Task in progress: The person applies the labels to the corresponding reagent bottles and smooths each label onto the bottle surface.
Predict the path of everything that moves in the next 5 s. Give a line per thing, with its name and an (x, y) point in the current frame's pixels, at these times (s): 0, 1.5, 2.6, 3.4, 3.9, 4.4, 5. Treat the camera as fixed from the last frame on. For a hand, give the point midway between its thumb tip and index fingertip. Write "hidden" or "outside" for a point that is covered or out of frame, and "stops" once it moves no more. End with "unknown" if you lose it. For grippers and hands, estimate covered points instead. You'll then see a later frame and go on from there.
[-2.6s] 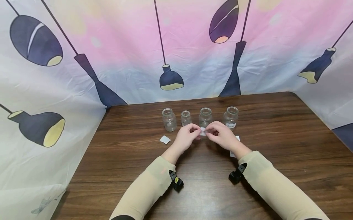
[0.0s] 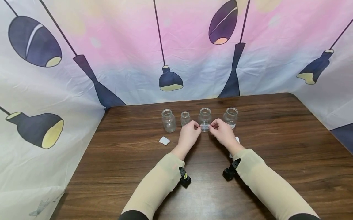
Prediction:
left hand: (195, 127) (195, 119) (196, 121) (196, 120) (196, 121) (195, 124) (191, 129)
right hand: (207, 126) (205, 118) (206, 120) (206, 121) (206, 120) (209, 126) (221, 134)

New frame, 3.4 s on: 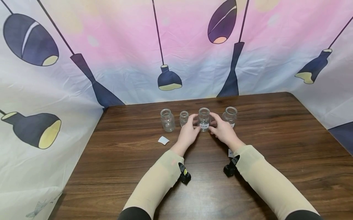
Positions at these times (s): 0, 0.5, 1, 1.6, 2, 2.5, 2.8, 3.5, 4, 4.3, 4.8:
white label with writing: (232, 140) (232, 140) (232, 140) (232, 140) (232, 140) (232, 141) (232, 143) (230, 143) (217, 137) (208, 135) (195, 136)
left hand: (195, 120) (195, 120) (194, 124) (190, 129) (186, 132) (184, 134) (184, 134) (183, 134) (184, 135) stops
right hand: (205, 120) (205, 120) (208, 126) (220, 134) (227, 137) (230, 141) (229, 140) (225, 143) (211, 138) (202, 136) (190, 136)

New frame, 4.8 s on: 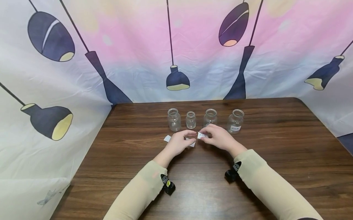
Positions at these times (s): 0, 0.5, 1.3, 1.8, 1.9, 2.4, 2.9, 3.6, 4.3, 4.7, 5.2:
white label with writing: (202, 136) (198, 136) (193, 135) (193, 135) (193, 135) (194, 135) (194, 133) (195, 131) (195, 131) (194, 131) (192, 132)
left hand: (192, 136) (189, 138) (188, 136) (188, 136) (188, 136) (188, 136) (186, 136) (180, 138) (172, 139) (184, 136) (187, 133)
right hand: (196, 136) (192, 137) (188, 136) (188, 135) (188, 135) (189, 136) (193, 135) (196, 133) (198, 132) (196, 132) (190, 136)

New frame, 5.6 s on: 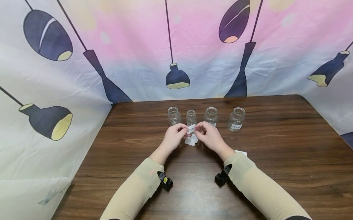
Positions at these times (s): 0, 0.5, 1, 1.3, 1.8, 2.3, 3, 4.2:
left hand: (184, 130) (184, 128) (184, 125) (184, 125) (185, 124) (186, 125) (185, 124) (183, 122)
right hand: (191, 131) (192, 128) (192, 125) (192, 124) stops

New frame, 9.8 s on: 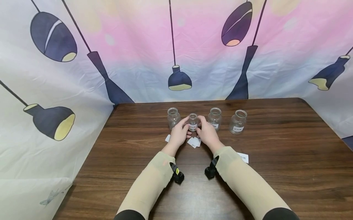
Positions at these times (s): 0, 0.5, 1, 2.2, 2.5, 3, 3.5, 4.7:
white label with writing: (243, 158) (243, 158) (243, 158) (243, 158) (243, 158) (243, 158) (242, 158) (226, 147)
left hand: (185, 120) (185, 120) (186, 122) (182, 126) (179, 128) (175, 130) (174, 132) (177, 136)
right hand: (192, 123) (193, 122) (193, 123) (199, 126) (207, 129) (224, 137) (234, 154) (221, 148)

